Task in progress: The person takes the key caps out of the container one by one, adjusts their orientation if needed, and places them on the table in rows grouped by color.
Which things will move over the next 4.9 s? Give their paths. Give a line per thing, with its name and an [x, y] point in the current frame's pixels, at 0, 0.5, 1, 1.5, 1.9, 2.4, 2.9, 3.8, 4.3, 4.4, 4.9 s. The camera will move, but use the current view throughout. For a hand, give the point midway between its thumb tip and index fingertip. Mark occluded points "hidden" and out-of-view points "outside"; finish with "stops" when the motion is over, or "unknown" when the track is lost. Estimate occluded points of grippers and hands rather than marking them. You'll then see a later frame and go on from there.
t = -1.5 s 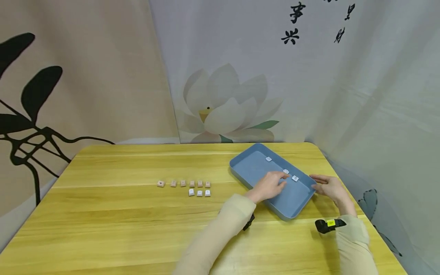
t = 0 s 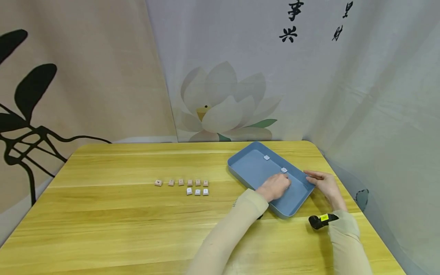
white key cap: [284, 182] [279, 184] [269, 182] [261, 181] [247, 181] [234, 185] [225, 185] [186, 183] [181, 193] stops
left hand: [283, 187] [279, 185] [267, 183] [260, 182] [246, 181] [233, 183] [224, 185] [183, 184] [178, 193] stops

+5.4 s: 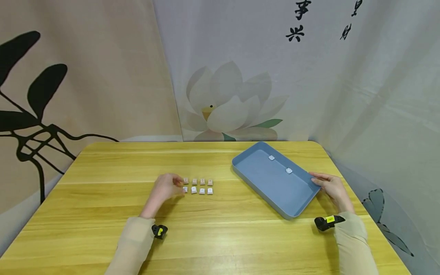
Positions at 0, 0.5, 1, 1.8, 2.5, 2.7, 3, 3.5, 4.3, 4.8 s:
white key cap: [289, 170] [289, 170] [289, 170] [286, 177] [283, 182] [279, 181] [275, 182] [270, 181] [251, 178] [243, 182]
left hand: [181, 185] [232, 178] [277, 177] [287, 178] [279, 181] [279, 181] [274, 182] [268, 182] [253, 180] [242, 183]

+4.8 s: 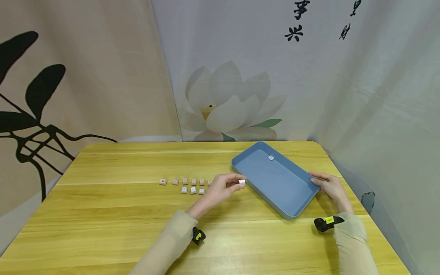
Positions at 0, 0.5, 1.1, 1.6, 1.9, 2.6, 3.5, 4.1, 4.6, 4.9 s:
white key cap: [242, 181] [231, 181] [211, 183] [178, 184] [177, 188] stops
left hand: [241, 183] [230, 182] [208, 183] [176, 186] [173, 188] [172, 190] [174, 182] [241, 170] [262, 164] [266, 165]

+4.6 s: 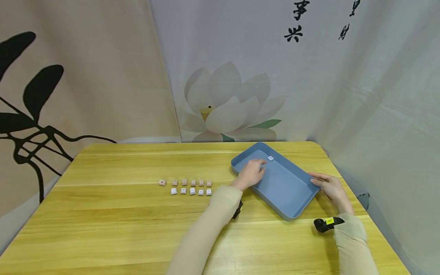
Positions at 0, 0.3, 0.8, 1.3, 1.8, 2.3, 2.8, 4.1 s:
white key cap: [270, 158] [270, 158] [269, 162] [267, 167] [265, 173] [253, 176] [240, 179] [166, 184]
left hand: [262, 165] [265, 166] [270, 164] [266, 170] [264, 173] [251, 176] [241, 181] [166, 185]

